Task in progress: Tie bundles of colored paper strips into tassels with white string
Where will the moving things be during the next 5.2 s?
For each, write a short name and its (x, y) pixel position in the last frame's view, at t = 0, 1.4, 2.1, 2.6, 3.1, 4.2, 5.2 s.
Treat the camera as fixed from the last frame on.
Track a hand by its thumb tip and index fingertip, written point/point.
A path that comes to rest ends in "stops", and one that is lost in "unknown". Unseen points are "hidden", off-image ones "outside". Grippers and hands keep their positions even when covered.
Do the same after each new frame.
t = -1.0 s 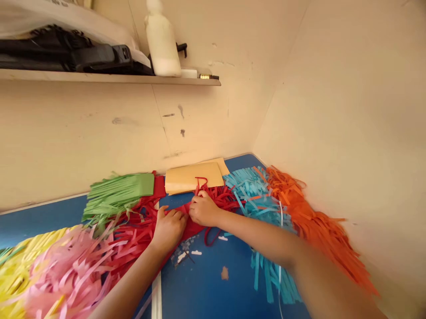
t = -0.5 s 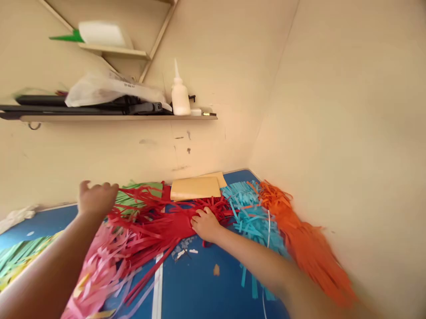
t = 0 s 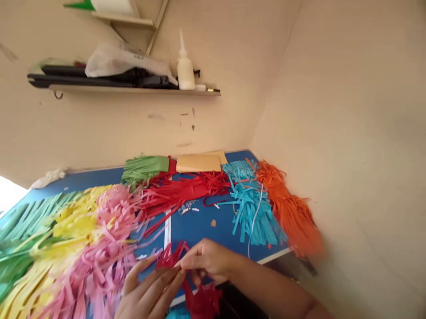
red fringed paper tassel: (193, 288) (179, 296) (178, 286) (190, 282) (182, 275) (182, 258) (184, 259)
right hand: (180, 268)/(176, 279) (190, 209)/(188, 209) (192, 229)/(190, 226) (202, 253)/(204, 256) (201, 264)/(199, 263) (203, 273)/(205, 270) (200, 284)/(208, 283)

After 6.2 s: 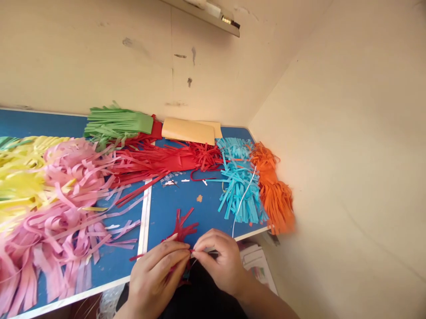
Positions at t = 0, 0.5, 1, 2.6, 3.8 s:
red fringed paper tassel: (181, 234) (177, 251) (173, 268) (155, 291) (155, 291)
pink fringed paper tassel: hidden hidden hidden (51, 216) (67, 196)
white string: (244, 197) (237, 210) (210, 214) (255, 204) (255, 204)
right hand: (194, 251)/(193, 254) (258, 168)/(257, 170) (207, 213)/(208, 221) (215, 182)/(216, 174) (68, 188)/(75, 188)

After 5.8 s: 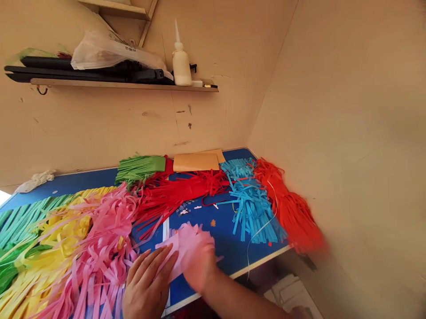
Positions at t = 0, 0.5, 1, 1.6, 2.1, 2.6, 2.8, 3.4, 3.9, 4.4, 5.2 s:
pink fringed paper tassel: (183, 248) (197, 241) (194, 248) (193, 252) (198, 247) (199, 247) (200, 245) (200, 244) (200, 240) (201, 239) (203, 235)
left hand: (164, 266)/(177, 255) (192, 267)/(202, 254) unknown
right hand: (200, 229)/(182, 230) (210, 265)/(203, 245) (208, 259)/(196, 251) (204, 266)/(194, 263) (207, 240)/(208, 243) (208, 240)/(208, 235) (209, 238)/(210, 231) (215, 253)/(208, 245) (212, 245)/(210, 245) (209, 235)/(216, 239) (208, 235)/(211, 239)

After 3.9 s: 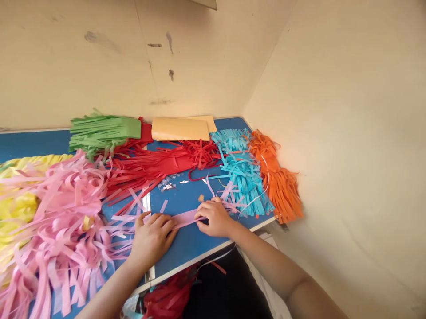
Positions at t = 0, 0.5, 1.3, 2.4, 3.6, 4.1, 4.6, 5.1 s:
pink fringed paper tassel: (185, 218) (186, 217) (187, 212) (186, 214) (184, 213) (186, 216) (186, 215) (183, 210)
left hand: (178, 225)/(177, 224) (177, 219)/(171, 228) (181, 221)/(184, 217) (174, 217)/(170, 223) (175, 219)/(180, 217) (173, 224)/(174, 223) (175, 222)/(185, 216) (177, 213)/(181, 213)
right hand: (198, 221)/(196, 221) (195, 211)/(202, 214) (194, 212)/(197, 215) (200, 208)/(201, 209) (188, 210)/(190, 212) (197, 209)/(201, 210) (196, 209)/(195, 211) (186, 207)/(189, 208)

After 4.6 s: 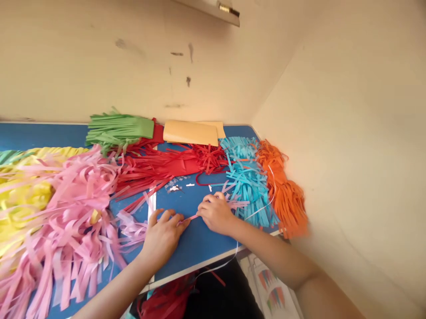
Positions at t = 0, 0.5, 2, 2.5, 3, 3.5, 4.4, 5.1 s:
pink fringed paper tassel: (190, 218) (187, 212) (150, 293) (159, 291) (161, 289) (159, 297) (169, 276) (177, 255)
left hand: (179, 223)/(189, 218) (182, 215)/(185, 215) (140, 255)/(148, 263) (151, 246)/(159, 247) (168, 245)/(170, 245) (167, 256)/(173, 248) (176, 257)/(183, 253) (187, 252)/(193, 249)
right hand: (200, 213)/(199, 214) (190, 209)/(193, 211) (167, 192)/(163, 193) (178, 196)/(178, 195) (173, 242)/(172, 239) (178, 244)/(176, 244) (185, 247)/(182, 253) (193, 248)/(190, 254)

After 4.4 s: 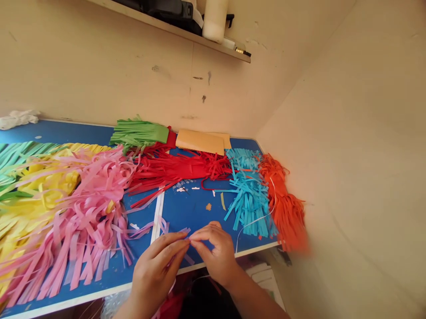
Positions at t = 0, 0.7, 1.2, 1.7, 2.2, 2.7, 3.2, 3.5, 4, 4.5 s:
pink fringed paper tassel: (176, 261) (184, 245) (185, 254) (187, 263) (181, 282) (173, 283) hidden hidden hidden hidden
white string: (261, 218) (261, 218) (247, 223) (245, 236) (187, 230) hidden hidden hidden hidden hidden
left hand: (183, 246)/(189, 243) (192, 245)/(198, 243) unknown
right hand: (191, 239)/(189, 243) (198, 242)/(195, 246) (279, 180)/(278, 181) (260, 190)/(254, 195) (187, 253)/(192, 248) unknown

